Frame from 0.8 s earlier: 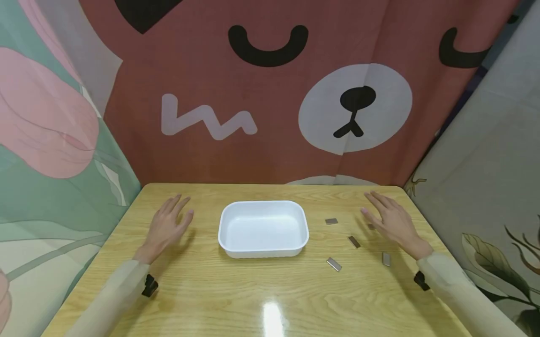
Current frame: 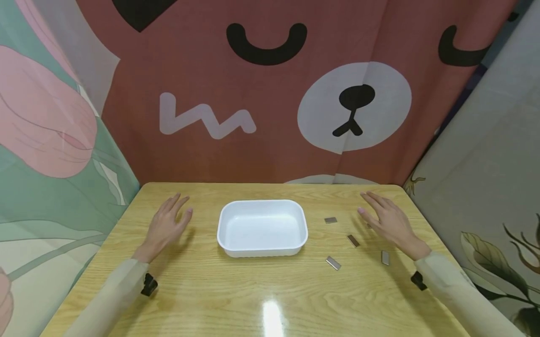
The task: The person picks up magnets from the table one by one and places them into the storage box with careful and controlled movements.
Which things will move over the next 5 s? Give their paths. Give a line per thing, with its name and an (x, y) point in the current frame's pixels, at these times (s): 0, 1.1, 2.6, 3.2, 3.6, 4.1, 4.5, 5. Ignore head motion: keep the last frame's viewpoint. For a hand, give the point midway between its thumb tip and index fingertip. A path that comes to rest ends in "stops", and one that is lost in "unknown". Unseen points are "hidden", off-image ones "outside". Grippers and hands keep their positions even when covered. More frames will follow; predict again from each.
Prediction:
right hand: (364, 205) (362, 208) (361, 213) (359, 217) (358, 220) (357, 225) (352, 230) (350, 233)

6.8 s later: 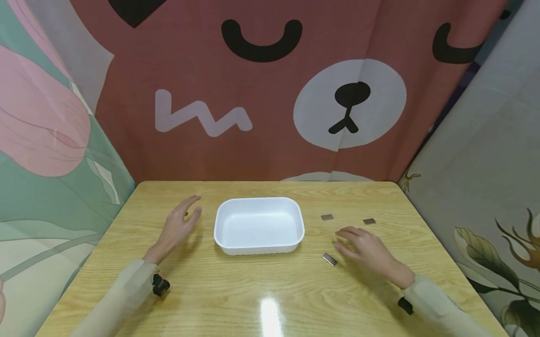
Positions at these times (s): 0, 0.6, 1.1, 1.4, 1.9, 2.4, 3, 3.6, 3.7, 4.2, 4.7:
left hand: (202, 204) (205, 204) (207, 206) (210, 207) (212, 208) (215, 209) (218, 212) (220, 213) stops
right hand: (339, 241) (338, 247) (335, 254) (335, 255) (333, 258) stops

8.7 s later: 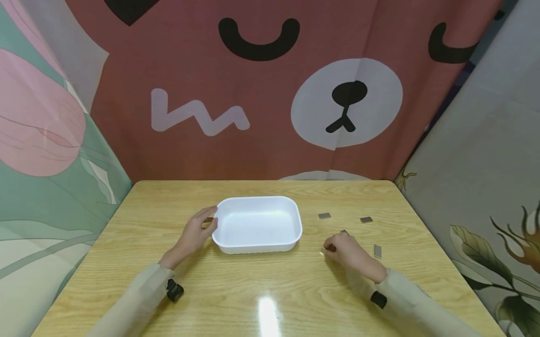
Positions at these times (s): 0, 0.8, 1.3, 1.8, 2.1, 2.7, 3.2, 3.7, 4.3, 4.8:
small flat silver rectangular magnet: (325, 253) (325, 250) (325, 246) (325, 243) (324, 241) (322, 235) (319, 230) (314, 227) (308, 221) (300, 220)
right hand: (326, 252) (327, 248) (327, 245) (328, 241) (326, 237) (324, 232) (322, 227) (316, 223) (311, 220) (304, 218)

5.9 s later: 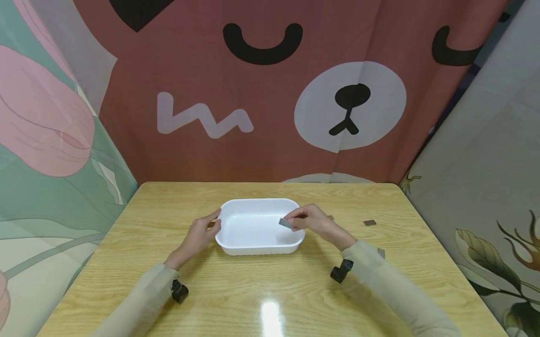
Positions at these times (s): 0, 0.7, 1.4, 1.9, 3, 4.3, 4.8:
small flat silver rectangular magnet: (286, 224) (279, 226) (274, 229) (268, 234) (259, 235) (247, 240) (245, 241)
right hand: (290, 220) (283, 223) (277, 226) (270, 231) (261, 234) (251, 238) (249, 239)

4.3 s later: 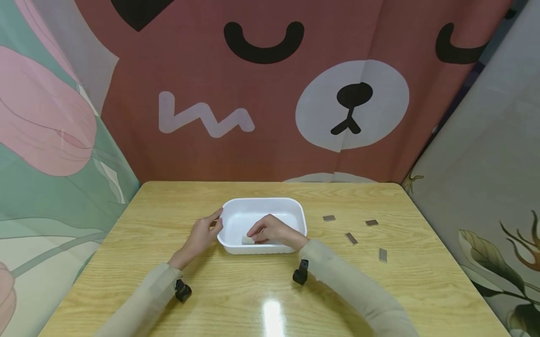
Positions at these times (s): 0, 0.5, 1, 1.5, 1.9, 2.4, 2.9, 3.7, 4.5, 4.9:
small flat silver rectangular magnet: (248, 240) (246, 241) (243, 241) (240, 242) stops
right hand: (252, 238) (250, 238) (247, 239) (244, 239) stops

